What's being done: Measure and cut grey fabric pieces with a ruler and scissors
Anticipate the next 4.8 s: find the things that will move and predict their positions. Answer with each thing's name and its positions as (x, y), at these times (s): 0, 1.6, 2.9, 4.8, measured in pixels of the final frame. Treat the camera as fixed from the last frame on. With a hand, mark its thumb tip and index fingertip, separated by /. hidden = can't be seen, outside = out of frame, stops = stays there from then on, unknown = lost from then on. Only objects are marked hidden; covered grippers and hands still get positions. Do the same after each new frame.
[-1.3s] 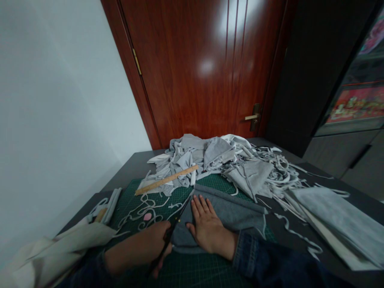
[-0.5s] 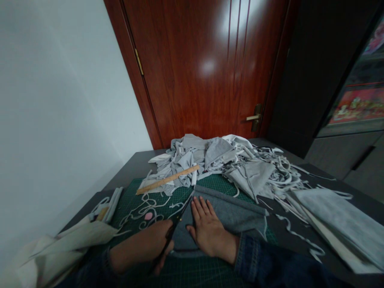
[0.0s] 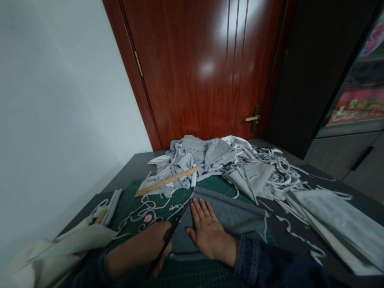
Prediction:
dark grey fabric piece: (221, 222) (214, 231) (213, 238) (215, 240)
right hand: (185, 229)/(191, 205) (202, 212)/(197, 211) (201, 206)/(196, 201) (194, 211)/(200, 192)

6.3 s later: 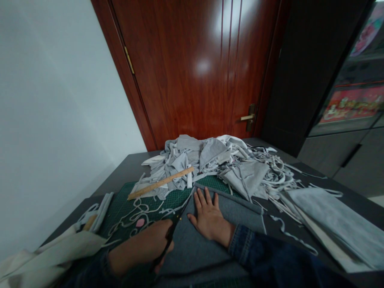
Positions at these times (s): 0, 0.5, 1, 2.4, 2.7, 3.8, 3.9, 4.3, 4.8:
black scissors: (175, 225) (177, 220) (177, 220) hidden (178, 229) (176, 232) (176, 232) (180, 225) (181, 222)

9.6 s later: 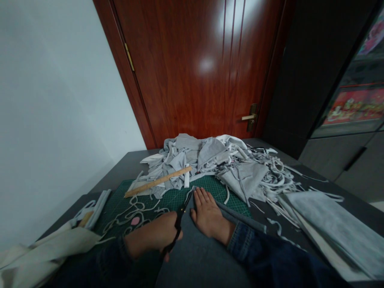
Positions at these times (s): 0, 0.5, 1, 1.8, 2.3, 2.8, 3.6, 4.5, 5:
black scissors: (181, 214) (182, 213) (182, 212) (183, 210) (184, 208) (183, 207) (181, 203) (141, 194) (147, 191)
dark grey fabric piece: (208, 250) (209, 250) (209, 250) (208, 248) (208, 248) (208, 249) (208, 247) (205, 253) (208, 210)
left hand: (184, 241)/(180, 242) (189, 236)/(186, 233) unknown
right hand: (191, 210)/(195, 192) (191, 210)/(195, 191) (191, 210)/(195, 191) (191, 210)/(195, 191) (191, 210)/(194, 191) (190, 210)/(194, 192) (191, 210)/(194, 192) (204, 196)/(201, 195) (212, 165)/(213, 165)

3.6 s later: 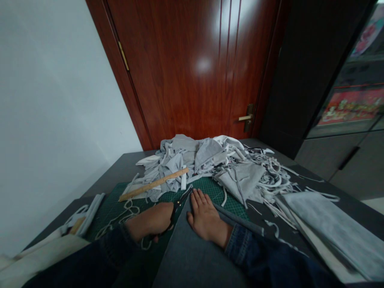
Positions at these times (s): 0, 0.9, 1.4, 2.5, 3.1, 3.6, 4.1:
black scissors: (178, 207) (138, 197) (144, 193) (138, 200) stops
dark grey fabric piece: (205, 251) (202, 258) (206, 213) (198, 232) (198, 228) (199, 230) (192, 235)
left hand: (172, 228)/(174, 224) (134, 210)/(139, 200) (139, 205)/(142, 201) (172, 240)/(183, 237) (150, 254)/(167, 253) (146, 245)/(160, 244) (178, 240)/(175, 232)
right hand: (188, 213)/(191, 194) (201, 198)/(198, 197) (209, 166)/(211, 166) (199, 216)/(188, 209) (205, 213)/(196, 199) (207, 218)/(201, 201) (184, 237)/(181, 238)

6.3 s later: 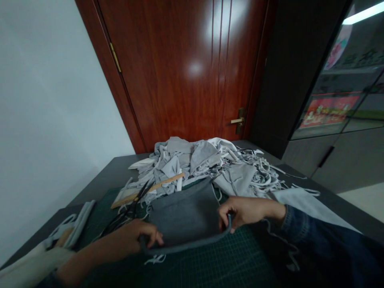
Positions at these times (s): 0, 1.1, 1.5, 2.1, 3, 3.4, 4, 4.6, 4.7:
dark grey fabric piece: (185, 218) (201, 250) (193, 240) (194, 244) (193, 242) (197, 239) (193, 229) (194, 236) (196, 235)
right hand: (229, 241)/(230, 230) (215, 249)/(214, 250) (208, 219)/(200, 210) (205, 226)/(198, 218) outside (202, 222)/(205, 221) (193, 208)/(185, 197) stops

